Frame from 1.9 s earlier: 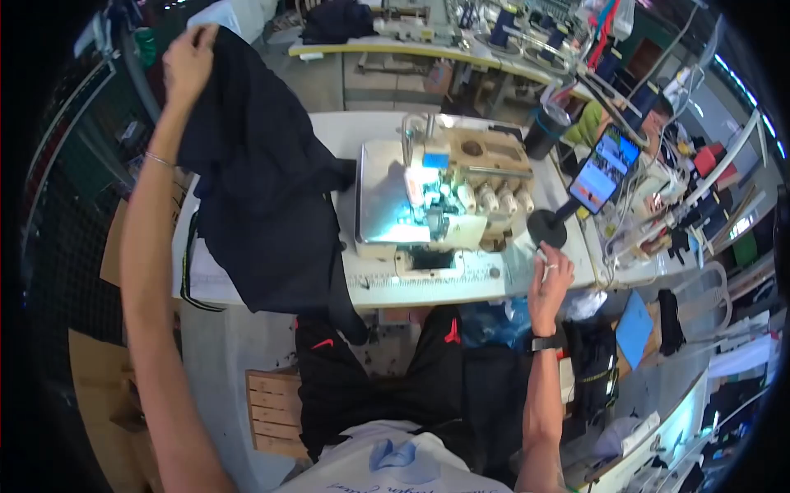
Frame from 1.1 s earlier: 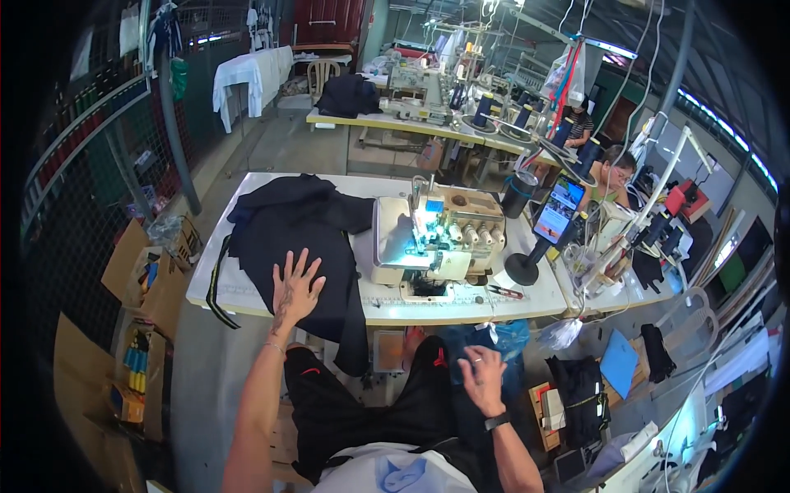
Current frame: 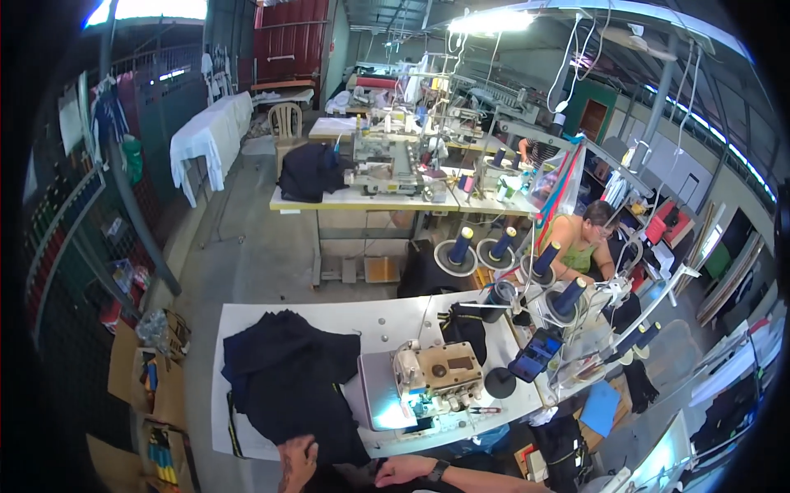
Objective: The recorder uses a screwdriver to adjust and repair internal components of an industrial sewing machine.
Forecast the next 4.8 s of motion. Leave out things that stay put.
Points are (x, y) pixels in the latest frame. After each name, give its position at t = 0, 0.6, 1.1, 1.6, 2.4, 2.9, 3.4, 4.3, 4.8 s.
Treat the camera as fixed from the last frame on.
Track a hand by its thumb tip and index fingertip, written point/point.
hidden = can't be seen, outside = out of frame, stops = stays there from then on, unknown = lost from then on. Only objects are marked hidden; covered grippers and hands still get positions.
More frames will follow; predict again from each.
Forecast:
left hand: (318, 450)/(314, 440) (293, 484)/(295, 483) (172, 436)/(173, 433) (166, 431)/(171, 425) (162, 307)/(161, 311) (188, 257)/(185, 259) (242, 181)/(241, 185) (251, 158)/(250, 162) (270, 121)/(270, 124)
right hand: (378, 484)/(379, 482) (328, 475)/(337, 480) (195, 451)/(204, 459) (172, 419)/(184, 426) (202, 303)/(209, 312) (218, 233)/(221, 242) (244, 179)/(246, 185) (257, 107)/(257, 110) (265, 93)/(266, 94)

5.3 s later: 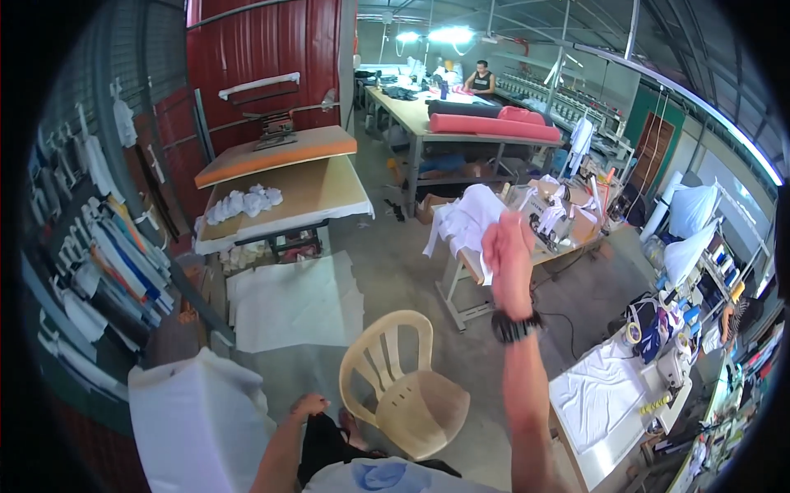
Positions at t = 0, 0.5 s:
left hand: (327, 404)/(324, 407) (343, 361)/(339, 361)
right hand: (513, 213)/(496, 238) (355, 342)/(363, 321)

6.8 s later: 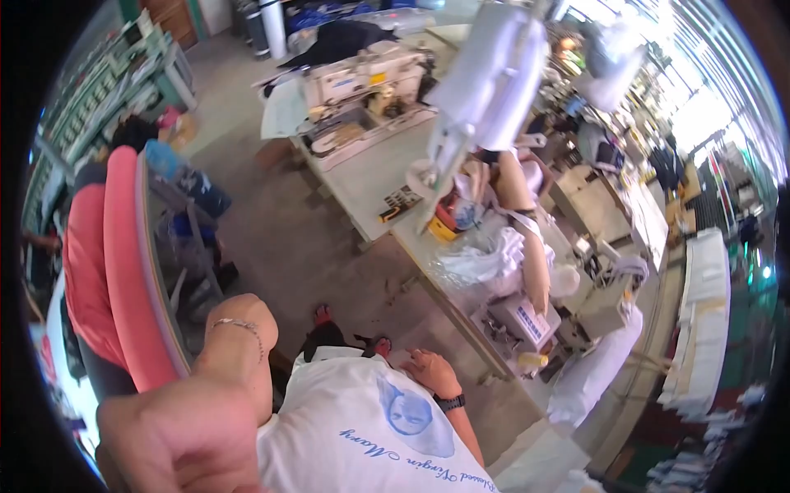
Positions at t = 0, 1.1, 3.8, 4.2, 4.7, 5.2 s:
long screwdriver with black and orange handle: (402, 207) (343, 163) (687, 424) (700, 398) (714, 371) (727, 352)
beige plastic chair: hidden hidden (663, 360) (675, 354) (669, 353) (701, 351)
right hand: (402, 365)/(410, 355) (372, 238)/(380, 238) (620, 446)/(618, 444) (658, 426)/(655, 424) (687, 392)/(685, 388) (694, 374)/(692, 369)

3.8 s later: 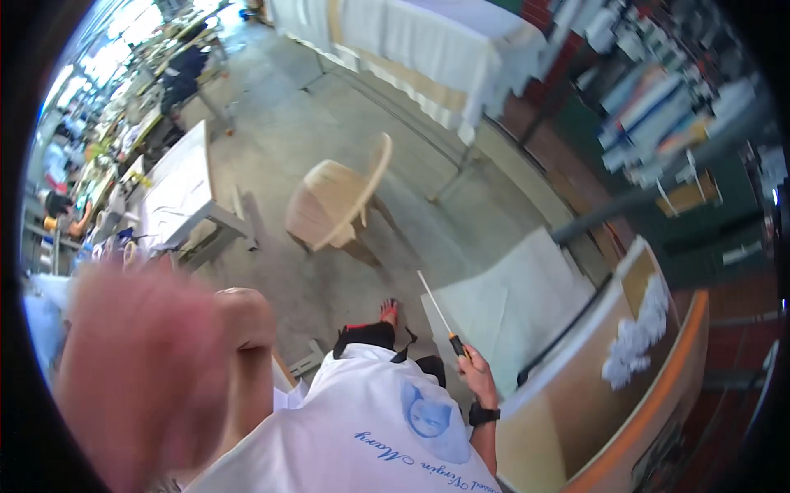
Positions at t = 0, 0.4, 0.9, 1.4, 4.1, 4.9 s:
long screwdriver with black and orange handle: (446, 324) (433, 152) (406, 48) (364, 8) outside outside
beige plastic chair: (337, 206) (327, 182) (328, 189) (311, 126) hidden hidden
right hand: (461, 359)/(462, 345) (489, 228)/(483, 224) (461, 103)/(452, 105) (424, 82)/(414, 86) (285, 13)/(286, 13) outside

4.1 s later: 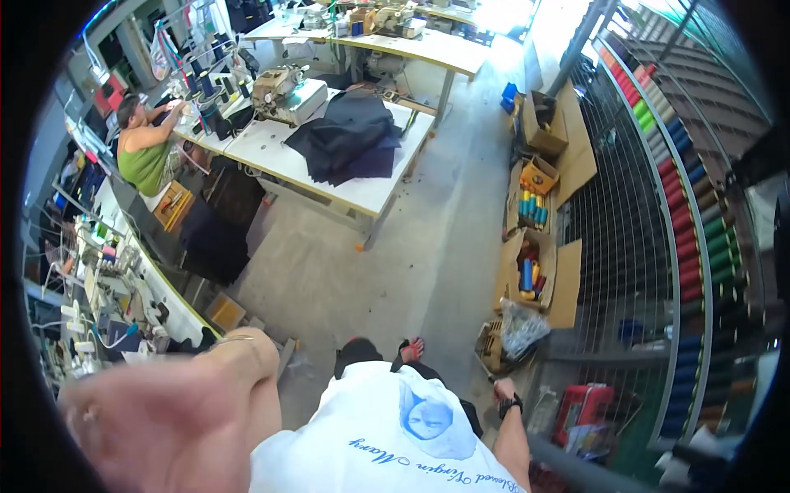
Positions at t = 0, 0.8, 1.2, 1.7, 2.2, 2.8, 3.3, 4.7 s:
long screwdriver with black and orange handle: (486, 372) (539, 231) (519, 158) (406, 85) (390, 123) (344, 137) (358, 137) (345, 111)
left hand: outside/(135, 465) (510, 134)/(503, 133) (449, 128)/(442, 132) (425, 86)/(420, 89) (391, 116)/(390, 120) (352, 126)/(350, 135) (359, 132)/(360, 136) (343, 107)/(344, 117)
right hand: (493, 384)/(492, 392) (541, 234)/(545, 244) (523, 163)/(529, 165) (433, 78)/(430, 79) (409, 97)/(401, 101) (334, 87)/(333, 87) (316, 92)/(315, 92) (310, 93)/(312, 94)

